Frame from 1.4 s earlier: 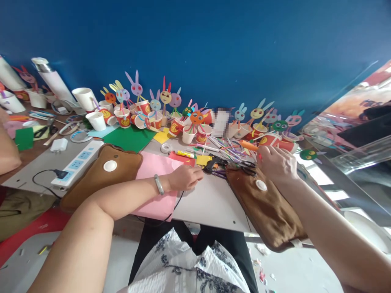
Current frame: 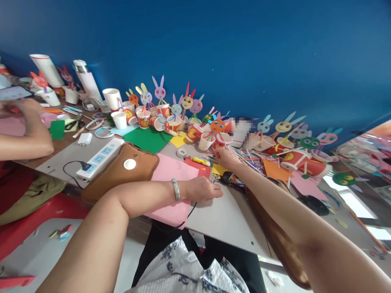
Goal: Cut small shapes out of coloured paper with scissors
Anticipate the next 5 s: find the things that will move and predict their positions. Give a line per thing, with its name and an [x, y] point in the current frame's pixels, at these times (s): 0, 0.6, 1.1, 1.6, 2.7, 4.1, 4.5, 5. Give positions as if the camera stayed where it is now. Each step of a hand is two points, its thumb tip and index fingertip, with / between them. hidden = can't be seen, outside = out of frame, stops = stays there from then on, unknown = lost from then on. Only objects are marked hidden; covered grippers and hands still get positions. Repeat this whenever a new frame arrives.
small red bottle cap: hidden hidden hidden hidden [220, 157] [312, 179] [340, 173] [350, 169]
small pink paper sheet: [309, 187] [309, 187] [309, 187] [309, 187] [309, 187] [309, 187] [329, 184] [336, 184]
right hand: [216, 156]/[216, 156] [216, 156]/[215, 156] [216, 156]/[215, 155] [218, 156]/[215, 156] [218, 156]/[216, 157] [308, 184]/[308, 181] [330, 177]/[332, 175] [334, 175]/[340, 172]

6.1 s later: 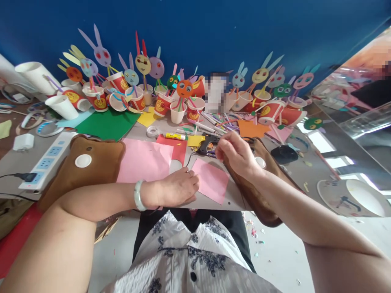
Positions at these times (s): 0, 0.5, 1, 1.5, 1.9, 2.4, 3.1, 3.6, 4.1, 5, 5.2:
small red bottle cap: hidden [208, 161] [202, 164] [199, 166] hidden hidden [196, 167] [196, 167] [196, 167] [192, 166] [190, 167]
white marker pen: hidden hidden hidden hidden hidden [204, 124] [217, 151] [244, 165] [235, 158] [211, 157] [210, 156]
pink marker cap: hidden hidden hidden hidden hidden hidden [191, 158] [203, 171] [191, 159] [179, 147] [179, 147]
left hand: [196, 195]/[192, 189] [201, 208]/[203, 187] [200, 206]/[199, 185] [202, 192]/[196, 186] [195, 171]/[197, 168] [200, 163]/[197, 161] [203, 157]/[201, 158] [209, 171]/[193, 180] [179, 145]/[180, 147] [187, 182]/[187, 184] [186, 182]/[187, 185]
right hand: [220, 138]/[221, 147] [202, 162]/[194, 159] [198, 168]/[197, 166] [199, 170]/[193, 164] [210, 144]/[207, 141] [204, 125]/[205, 126] [209, 150]/[210, 150] [234, 156]/[224, 166] [219, 155]/[215, 154] [201, 164]/[201, 163] [199, 166]/[198, 161]

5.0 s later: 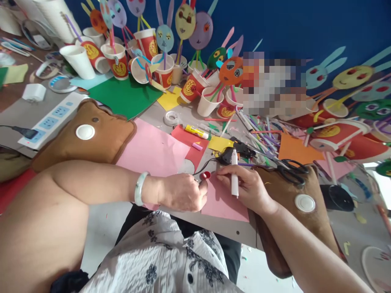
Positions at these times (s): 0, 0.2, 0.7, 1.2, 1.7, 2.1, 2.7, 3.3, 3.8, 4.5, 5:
small red bottle cap: [206, 175] [204, 175] [207, 178] [210, 181] [213, 184] [215, 182] [219, 179] [211, 180] [211, 178] stops
white marker pen: [235, 173] [234, 171] [222, 175] [229, 174] [228, 179] [228, 181] [235, 178] [226, 177] stops
left hand: [194, 191]/[193, 193] [194, 191]/[193, 193] [197, 190]/[197, 192] [196, 191]/[199, 191] [195, 190]/[197, 192] [194, 192]/[202, 191] [197, 194]/[200, 193] [196, 193]/[196, 195] [194, 192]/[197, 193] [195, 196]/[198, 196] [195, 195]/[196, 196]
right hand: [218, 177]/[218, 175] [215, 179]/[216, 172] [211, 182]/[205, 179] [214, 181]/[212, 177] [217, 185]/[212, 180] [223, 185]/[215, 181] [217, 183]/[216, 178] [212, 184]/[211, 180] stops

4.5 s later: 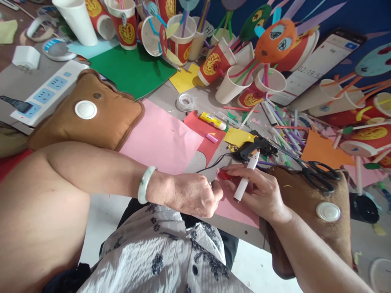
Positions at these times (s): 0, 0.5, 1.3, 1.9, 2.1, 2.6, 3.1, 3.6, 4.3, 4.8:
white marker pen: [247, 175] [246, 175] [246, 175] [253, 174] [250, 175] [253, 184] [252, 182] stops
left hand: [206, 192]/[207, 192] [206, 192]/[205, 192] [213, 196]/[220, 190] [208, 194]/[207, 192] [206, 194]/[206, 192] [212, 197]/[208, 193] [214, 197]/[210, 192] stops
right hand: [225, 181]/[226, 175] [224, 180]/[225, 175] [227, 178]/[225, 173] [233, 177]/[240, 178] [231, 179]/[238, 180] [232, 182]/[237, 184] [234, 180]/[236, 182] stops

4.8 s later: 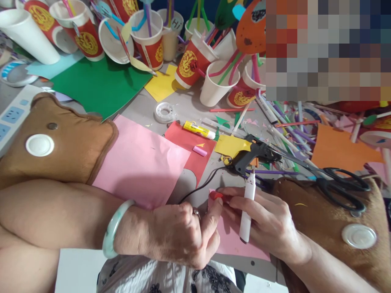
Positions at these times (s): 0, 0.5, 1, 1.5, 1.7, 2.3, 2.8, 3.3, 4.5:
white marker pen: [248, 207] [247, 205] [247, 204] [247, 205] [265, 209] [258, 170] [232, 171] [223, 173] [242, 180]
left hand: [207, 230]/[201, 221] [205, 229]/[199, 222] [206, 231]/[202, 221] [198, 226]/[200, 219] [190, 223]/[193, 222] [195, 225]/[193, 217] [192, 225]/[192, 221] [192, 225]/[192, 220] [188, 223]/[191, 222]
right hand: [227, 202]/[229, 207] [222, 202]/[229, 205] [224, 204]/[229, 206] [232, 203]/[227, 203] [241, 200]/[233, 186] [226, 177]/[226, 174] [212, 182]/[213, 184] [206, 183]/[208, 186] [218, 184]/[225, 194]

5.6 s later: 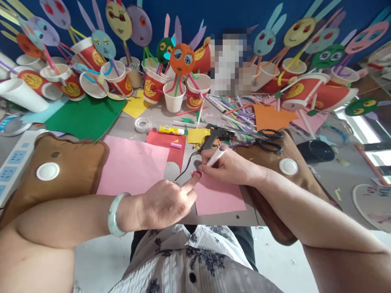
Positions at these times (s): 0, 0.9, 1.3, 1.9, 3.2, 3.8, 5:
white marker pen: [213, 160] [244, 200] [211, 208] [207, 206] [220, 202] [224, 194] [226, 196]
left hand: [182, 200]/[182, 197] [183, 198]/[185, 195] [181, 191]/[180, 195] [181, 190]/[183, 194] [180, 190]/[188, 190] [182, 190]/[194, 184] [182, 190]/[187, 189]
right hand: [199, 165]/[215, 169] [224, 199]/[216, 199] [207, 205]/[204, 204] [202, 203]/[200, 200] [212, 208]/[209, 197] [213, 189]/[211, 191] [213, 190]/[212, 194]

